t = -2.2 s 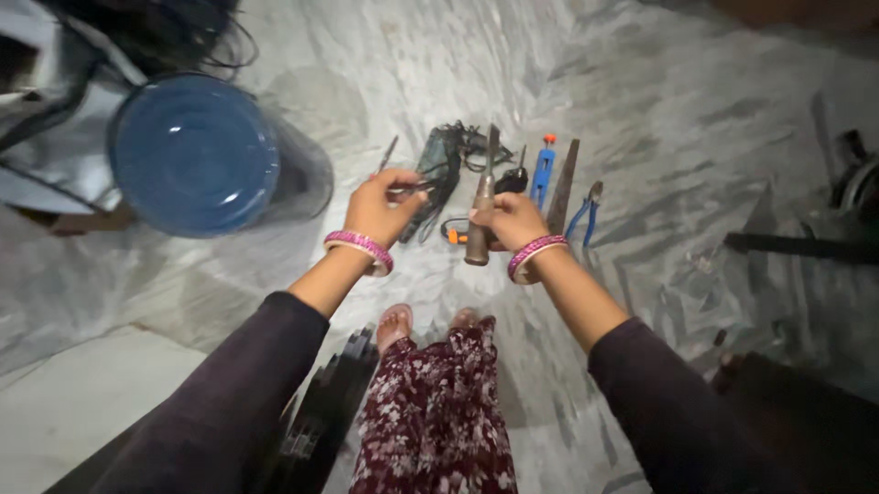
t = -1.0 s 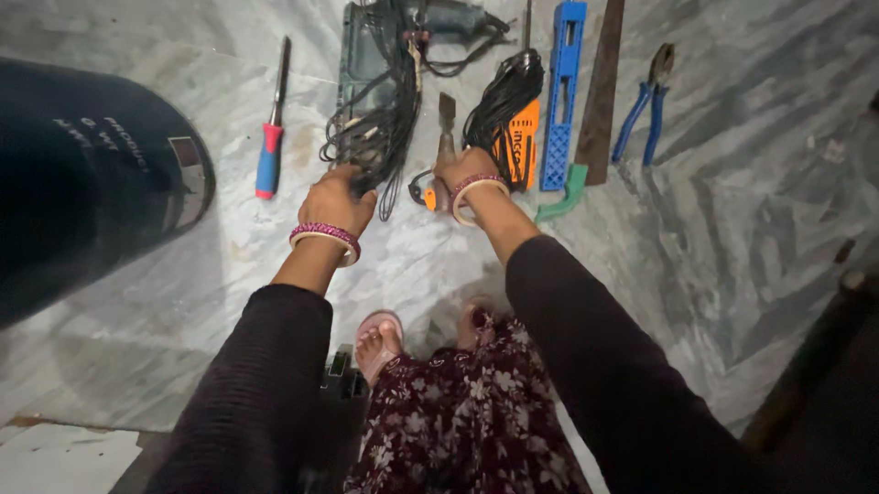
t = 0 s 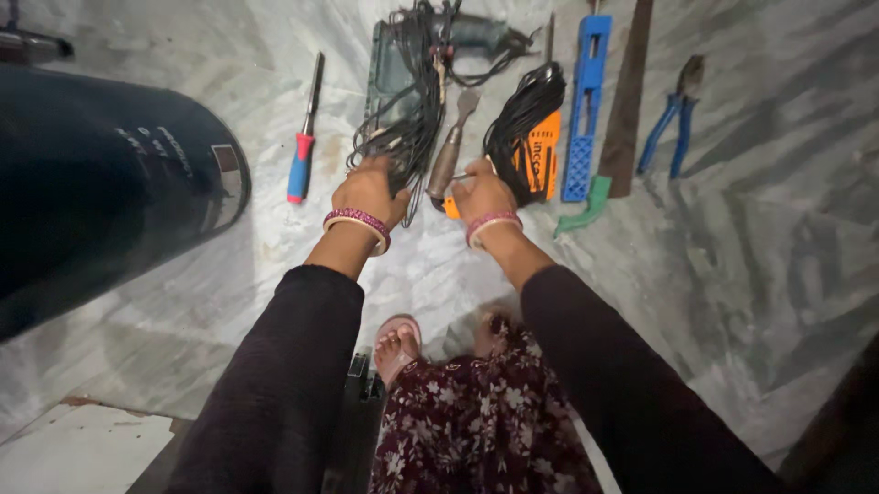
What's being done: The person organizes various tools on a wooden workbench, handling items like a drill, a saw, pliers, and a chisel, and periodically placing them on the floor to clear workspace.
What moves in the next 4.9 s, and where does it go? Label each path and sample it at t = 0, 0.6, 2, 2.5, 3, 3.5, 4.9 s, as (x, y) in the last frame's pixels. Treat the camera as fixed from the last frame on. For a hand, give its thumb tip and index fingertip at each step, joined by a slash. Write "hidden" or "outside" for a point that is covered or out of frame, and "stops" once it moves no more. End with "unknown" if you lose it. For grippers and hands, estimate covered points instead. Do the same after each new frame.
left hand: (407, 195)/(388, 166) (361, 109)/(356, 96) unknown
right hand: (458, 185)/(472, 171) (555, 68)/(564, 88) unknown

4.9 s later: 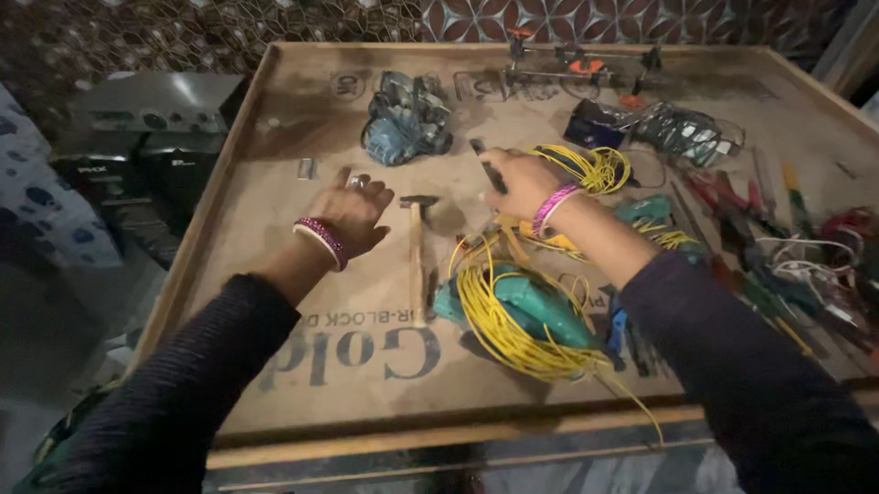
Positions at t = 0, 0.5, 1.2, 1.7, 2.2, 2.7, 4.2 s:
hammer with light wooden handle: (416, 257) (416, 257) (379, 225) (342, 177) (334, 140) (320, 122) hidden
left hand: (384, 233)/(388, 197) (407, 244)/(394, 226) (382, 248)/(374, 240) (337, 191)/(347, 176) (329, 139)/(330, 136) (295, 147)/(268, 116) unknown
right hand: (485, 198)/(484, 155) (436, 216)/(438, 190) (429, 227)/(432, 208) (410, 203)/(412, 171) (396, 189)/(403, 181) (389, 136)/(372, 122) unknown

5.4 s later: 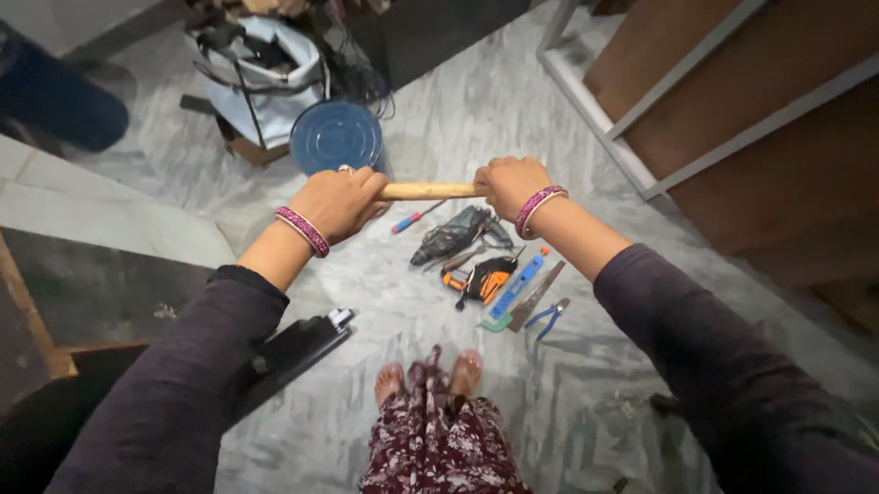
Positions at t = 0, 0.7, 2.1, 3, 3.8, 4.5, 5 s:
hammer with light wooden handle: (416, 191) (407, 229) (408, 273) (419, 287) (419, 287) (419, 287) hidden
left hand: (386, 204)/(375, 190) (394, 242)/(388, 235) (381, 284)/(382, 282) (391, 280)/(387, 272) (382, 181)/(396, 153) (413, 156)/(456, 98) (558, 236)/(648, 190)
right hand: (489, 197)/(483, 189) (445, 213)/(439, 207) (420, 262)/(423, 261) (426, 262)/(433, 250) (467, 171)/(468, 128) (581, 193)/(594, 91) (779, 325)/(854, 228)

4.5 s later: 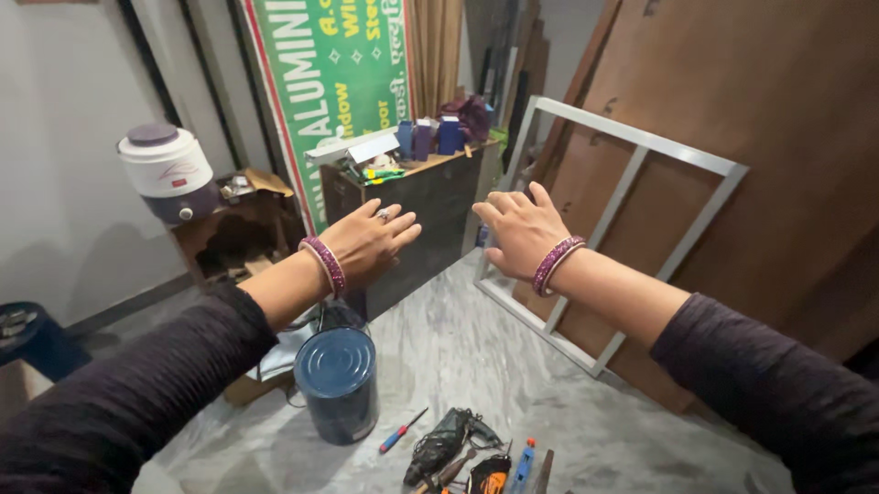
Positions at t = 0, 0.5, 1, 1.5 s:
left hand: (393, 262)/(414, 226) (482, 269)/(512, 230) (659, 313)/(711, 270) outside
right hand: (491, 257)/(478, 205) (603, 281)/(595, 222) (813, 359)/(805, 277) outside

